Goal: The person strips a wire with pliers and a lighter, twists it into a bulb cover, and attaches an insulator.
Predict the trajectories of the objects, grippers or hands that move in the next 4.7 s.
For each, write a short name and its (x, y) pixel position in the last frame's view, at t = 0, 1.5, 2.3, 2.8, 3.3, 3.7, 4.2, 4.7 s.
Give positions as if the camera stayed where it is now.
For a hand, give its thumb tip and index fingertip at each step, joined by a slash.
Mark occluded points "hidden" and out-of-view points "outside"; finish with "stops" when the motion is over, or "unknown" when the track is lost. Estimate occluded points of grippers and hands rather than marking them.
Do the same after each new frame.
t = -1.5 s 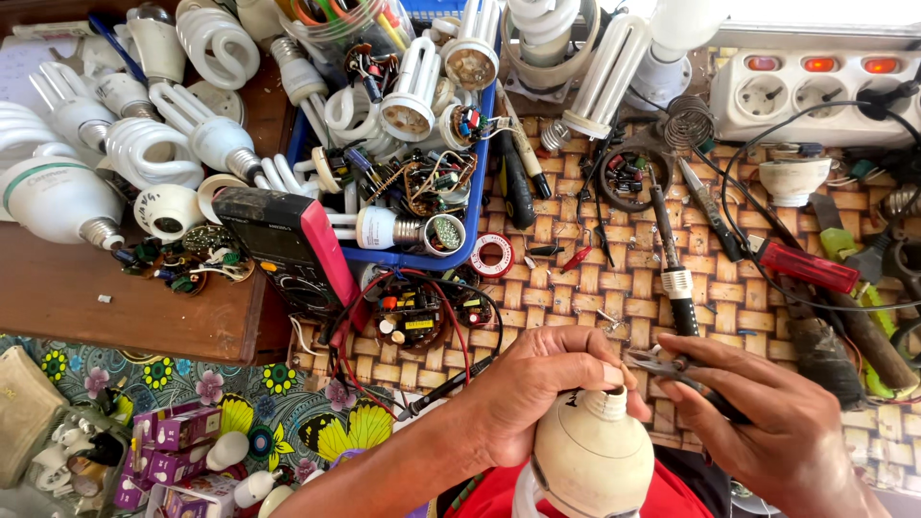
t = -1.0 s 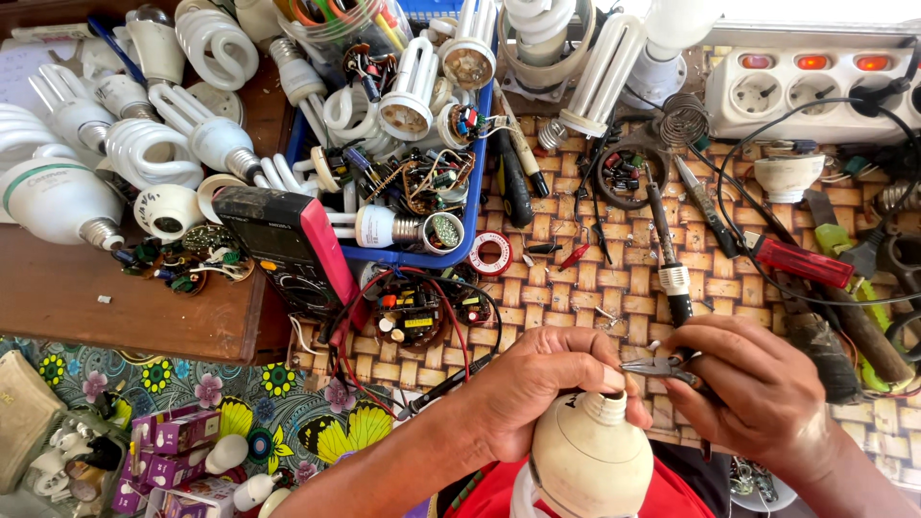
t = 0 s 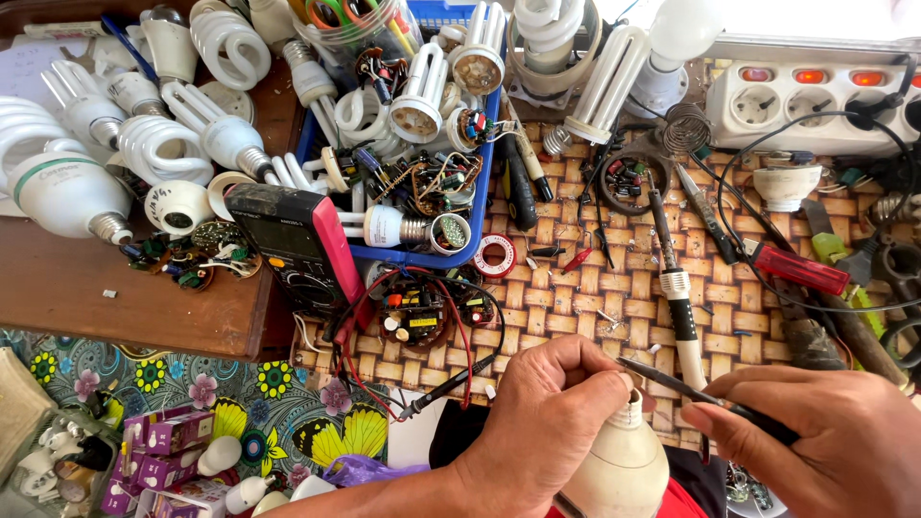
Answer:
large spiral bulb with cream housing: (616, 463) (622, 465) (576, 453) (560, 442) (562, 434) (574, 436) (587, 446) (590, 449)
black-handled needle-nose pliers: (701, 399) (714, 397) (631, 365) (614, 361) stops
short white wire: (606, 317) (606, 317) (606, 317) (606, 317) (611, 320) (615, 322) (621, 325) (621, 331)
left hand: (624, 390)/(626, 395) (643, 391)/(630, 397) (588, 377)/(578, 375) (560, 350)/(546, 362) (549, 348)/(557, 355) (567, 370)/(587, 355) (587, 385)/(604, 367) (590, 388)/(603, 369)
right hand: (693, 418)/(714, 431) (705, 411)/(732, 426) (621, 383)/(640, 384) (623, 354)/(621, 333) (618, 317)/(630, 316) (635, 331)/(620, 308) (640, 329)/(626, 311) (639, 332)/(620, 320)

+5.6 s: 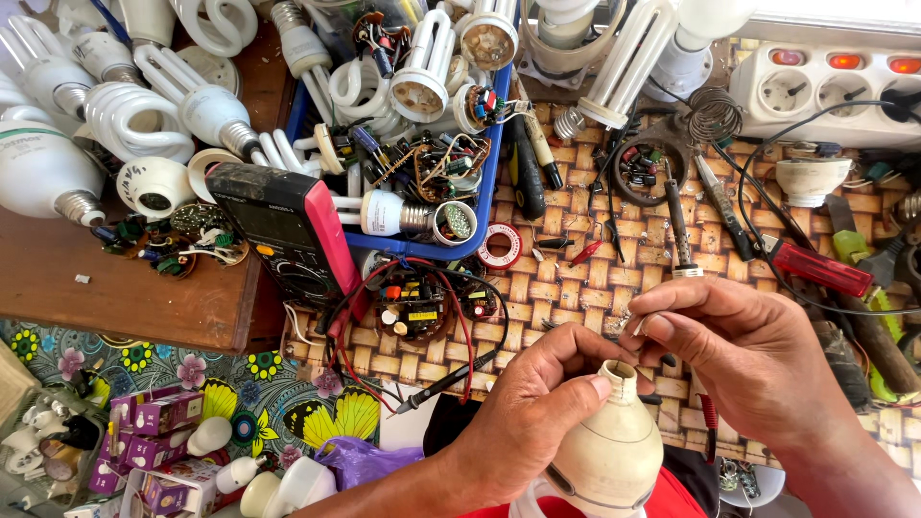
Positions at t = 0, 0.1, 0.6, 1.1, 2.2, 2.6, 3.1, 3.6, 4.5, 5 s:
large spiral bulb with cream housing: (606, 450) (606, 450) (605, 453) (606, 452) (610, 454) (617, 460) (617, 462) (617, 466) (614, 465) (597, 462)
short white wire: (639, 325) (637, 326) (633, 334) (637, 329) (631, 337) (643, 348) (635, 364) (631, 373) (630, 359) (608, 352)
left hand: (607, 385)/(623, 366) (609, 384)/(624, 365) (606, 387)/(622, 368) (609, 388)/(623, 368) (613, 389)/(629, 367) (620, 397)/(617, 367) (621, 398)/(626, 374) (620, 400)/(622, 364) (625, 371)/(627, 358) (615, 375)/(624, 349)
right hand: (656, 326)/(638, 313) (652, 328)/(635, 316) (648, 335)/(631, 323) (656, 330)/(635, 316) (656, 335)/(638, 328) (658, 336)/(640, 345) (645, 360)/(635, 364) (638, 368)/(637, 384) (657, 357)/(637, 356) (625, 387)/(617, 358)

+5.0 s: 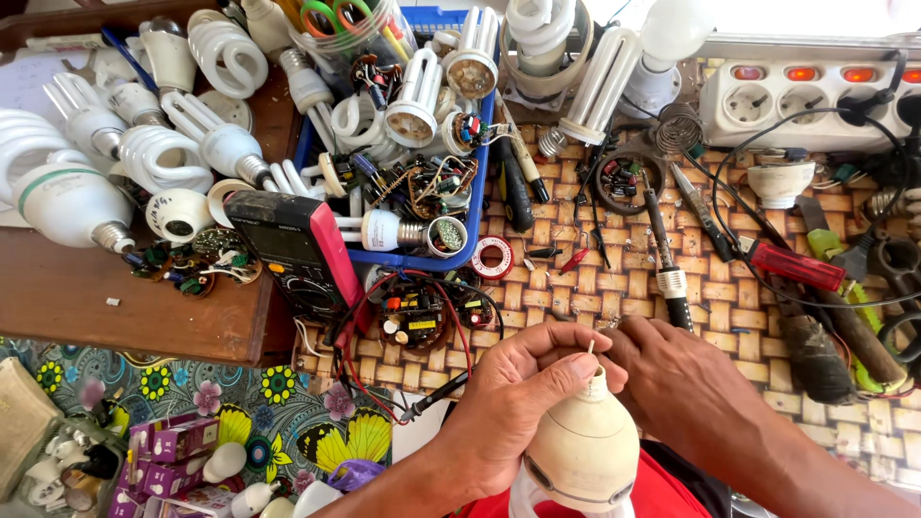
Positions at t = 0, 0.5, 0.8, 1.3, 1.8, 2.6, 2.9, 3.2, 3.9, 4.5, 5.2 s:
large spiral bulb with cream housing: (583, 450) (579, 448) (581, 446) (583, 449) (583, 451) (581, 452) (583, 452) (587, 455) (593, 460) (594, 457) (601, 468)
black-handled needle-nose pliers: hidden (718, 329) (699, 348) (685, 360) (672, 358) (665, 358) (667, 359) (670, 361) (671, 365) (675, 364) (680, 352)
short white wire: (590, 348) hidden hidden hidden hidden hidden hidden (599, 344) (600, 349) (606, 362) (607, 364)
left hand: (595, 368)/(606, 345) (593, 348)/(603, 369) (589, 344)/(601, 353) (596, 350)/(610, 360) (593, 348)/(600, 361) (594, 350)/(599, 362) (594, 350)/(600, 357) (603, 355)/(594, 342) (609, 365)/(595, 370) (619, 391)/(627, 371) (616, 409)/(635, 408)
right hand: (620, 388)/(610, 360) (721, 335)/(727, 335) (689, 377)/(670, 369) (673, 367)/(705, 376) (655, 376)/(694, 361) (650, 376)/(696, 363) (655, 376)/(700, 368) (661, 372)/(714, 378) (672, 376)/(721, 387) (670, 377)/(720, 388) (670, 365)/(704, 372)

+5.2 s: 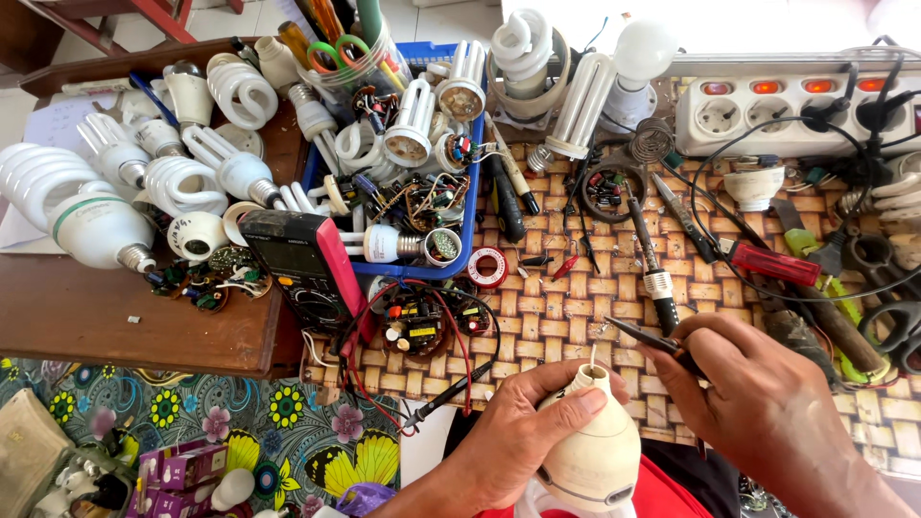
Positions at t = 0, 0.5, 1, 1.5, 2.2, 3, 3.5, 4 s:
large spiral bulb with cream housing: (590, 453) (589, 437) (742, 369) (788, 338) (788, 336) (775, 336) stops
black-handled needle-nose pliers: (665, 345) (591, 337) (617, 349) (647, 364) stops
short white wire: (593, 355) (584, 335) (755, 235) (824, 198) (838, 204) (821, 200) stops
metal bulb screw cap: (852, 203) hidden hidden hidden hidden hidden (905, 183) (899, 179)
left hand: (602, 396)/(621, 396) (591, 379)/(612, 378) (755, 274)/(771, 293) (830, 231)/(840, 254) (851, 230)/(839, 249) (835, 225)/(822, 247) (824, 223)/(822, 244) (826, 223)/(822, 247)
right hand: (654, 357)/(687, 362) (599, 372)/(614, 362) (820, 298)/(837, 283) (879, 214)/(863, 196) (855, 200)/(886, 195) (820, 211)/(828, 210) (915, 210)/(869, 169) (880, 207)/(877, 162)

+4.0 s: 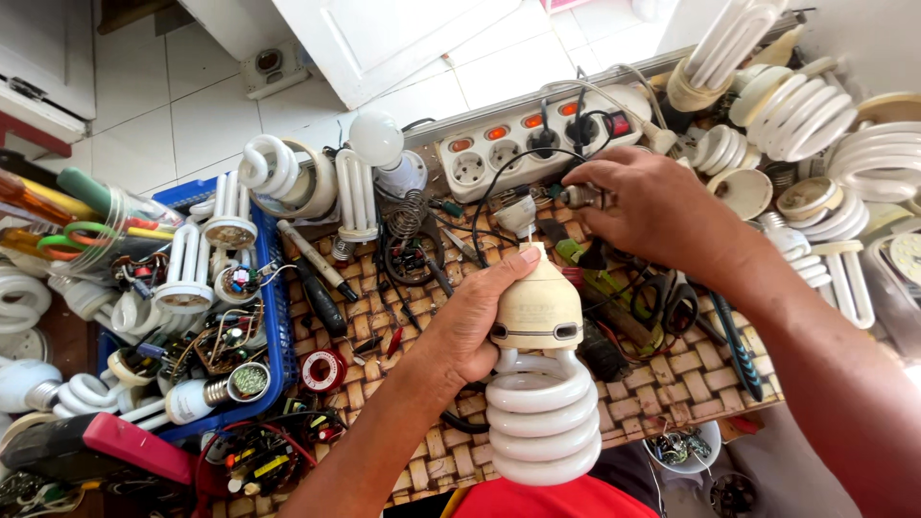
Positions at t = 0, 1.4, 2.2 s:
large spiral bulb with cream housing: (540, 358) (628, 387) (681, 394)
short white wire: (530, 233) (644, 244) (715, 255)
left hand: (537, 252)/(548, 269) (656, 271)/(657, 281) (723, 276)/(718, 302)
right hand: (577, 221)/(566, 184) (808, 185)/(800, 186) (765, 233)/(764, 242)

